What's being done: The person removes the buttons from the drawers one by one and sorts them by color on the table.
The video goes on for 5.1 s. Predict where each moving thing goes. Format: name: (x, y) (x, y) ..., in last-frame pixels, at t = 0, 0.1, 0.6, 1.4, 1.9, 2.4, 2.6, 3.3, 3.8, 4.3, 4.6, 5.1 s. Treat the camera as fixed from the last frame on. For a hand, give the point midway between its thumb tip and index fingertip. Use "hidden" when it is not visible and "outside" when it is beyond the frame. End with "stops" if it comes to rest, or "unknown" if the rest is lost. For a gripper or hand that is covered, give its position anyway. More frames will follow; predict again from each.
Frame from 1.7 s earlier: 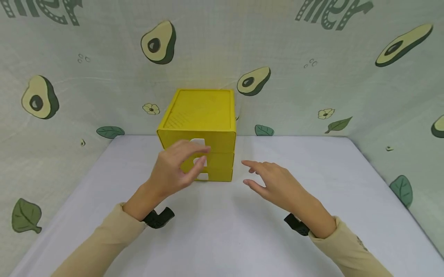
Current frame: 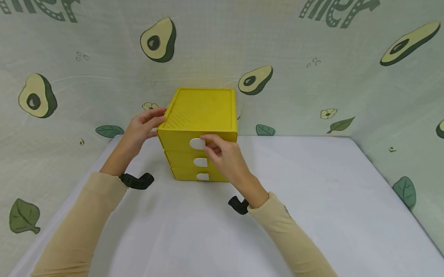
yellow drawer with white handle: (198, 142) (197, 141) (197, 143) (196, 146) (196, 148) (195, 151) (194, 153) (194, 155) (193, 157) (193, 160) stops
right hand: (202, 144) (202, 144) (201, 146) (201, 153) (202, 158) (200, 165) (200, 167) (199, 172) (198, 178) (198, 182) (198, 184) (200, 185)

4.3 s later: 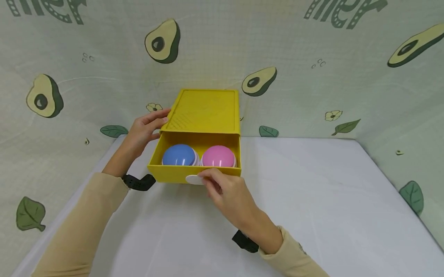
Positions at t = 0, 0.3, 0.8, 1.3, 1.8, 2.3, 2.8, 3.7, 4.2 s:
right hand: (200, 183) (200, 186) (203, 187) (223, 158) (217, 161) (215, 167) (214, 168) (213, 165) (213, 158)

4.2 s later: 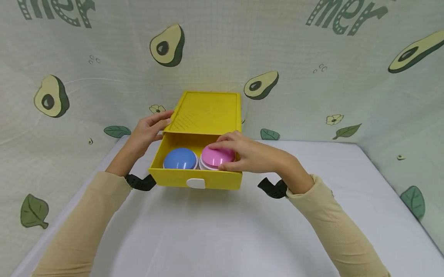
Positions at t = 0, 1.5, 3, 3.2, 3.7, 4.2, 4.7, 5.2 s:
pink button with white base: (218, 158) (260, 149) (262, 172) (262, 174) stops
right hand: (215, 159) (264, 150) (264, 172) (263, 174) (262, 177) (261, 178) (263, 177) (265, 166)

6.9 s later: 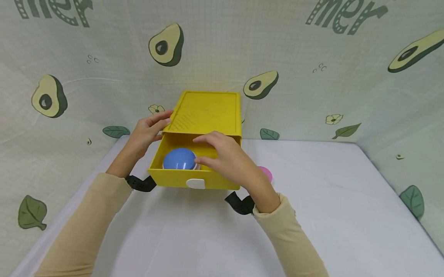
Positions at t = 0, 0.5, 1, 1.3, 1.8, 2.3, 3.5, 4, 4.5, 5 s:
right hand: (195, 153) (182, 155) (178, 161) (177, 163) (176, 164) (176, 164) (177, 164) (176, 164) (176, 165) (180, 161)

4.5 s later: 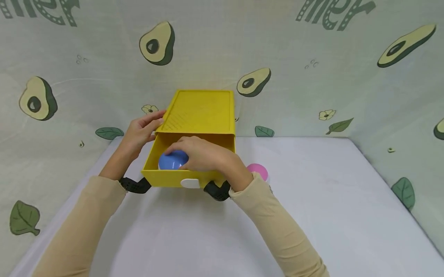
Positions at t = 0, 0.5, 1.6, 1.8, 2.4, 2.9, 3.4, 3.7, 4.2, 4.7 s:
blue button with white base: (174, 161) (179, 158) (192, 146) (197, 145) (239, 146) (269, 154) (281, 160) (286, 164) (286, 169) (287, 174)
right hand: (169, 165) (174, 160) (184, 146) (190, 146) (240, 147) (272, 156) (284, 162) (289, 164) (289, 168) (289, 173)

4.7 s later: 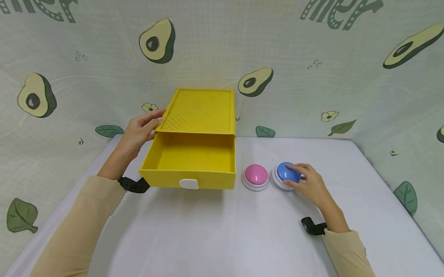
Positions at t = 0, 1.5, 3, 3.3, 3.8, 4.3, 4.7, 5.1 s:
right hand: (289, 175) (290, 178) (260, 195) (232, 207) (198, 193) (196, 189) (195, 187) (195, 184)

